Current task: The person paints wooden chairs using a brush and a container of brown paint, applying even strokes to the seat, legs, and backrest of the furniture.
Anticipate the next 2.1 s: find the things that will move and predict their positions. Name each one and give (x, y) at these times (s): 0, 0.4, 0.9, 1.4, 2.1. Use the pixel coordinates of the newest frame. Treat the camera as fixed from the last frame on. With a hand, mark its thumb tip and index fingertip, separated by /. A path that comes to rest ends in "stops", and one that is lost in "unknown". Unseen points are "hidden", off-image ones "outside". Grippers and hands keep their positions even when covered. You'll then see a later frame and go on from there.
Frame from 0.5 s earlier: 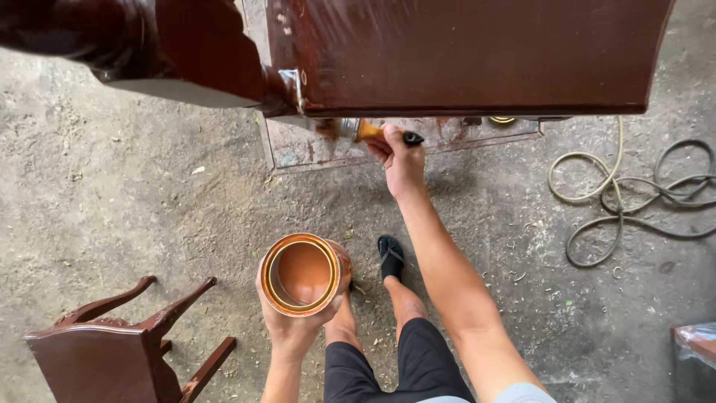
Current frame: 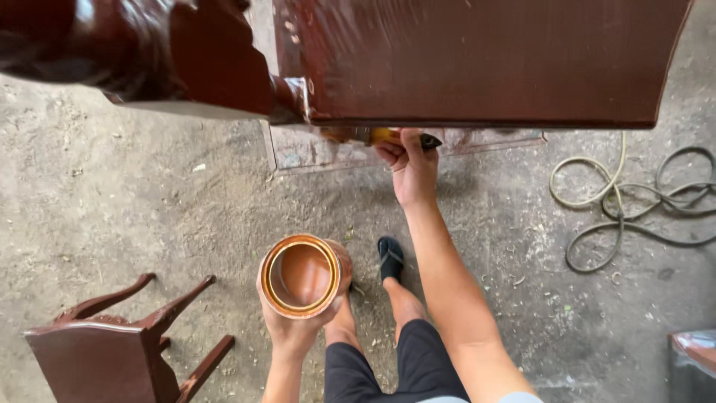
paintbrush with orange and black handle: (378, 137) (373, 135) (386, 142) (410, 189) (355, 206)
open can of brown paint: (304, 275) (299, 286) (291, 289) (281, 304) (280, 314)
left hand: (338, 295)/(283, 257) (339, 303)/(277, 272) (331, 308)/(273, 276) (313, 331)/(255, 282) (308, 345)/(271, 292)
right hand: (410, 130)/(400, 129) (391, 121)/(395, 115) (415, 147)/(407, 142) (432, 203)/(430, 191) (376, 220)/(378, 213)

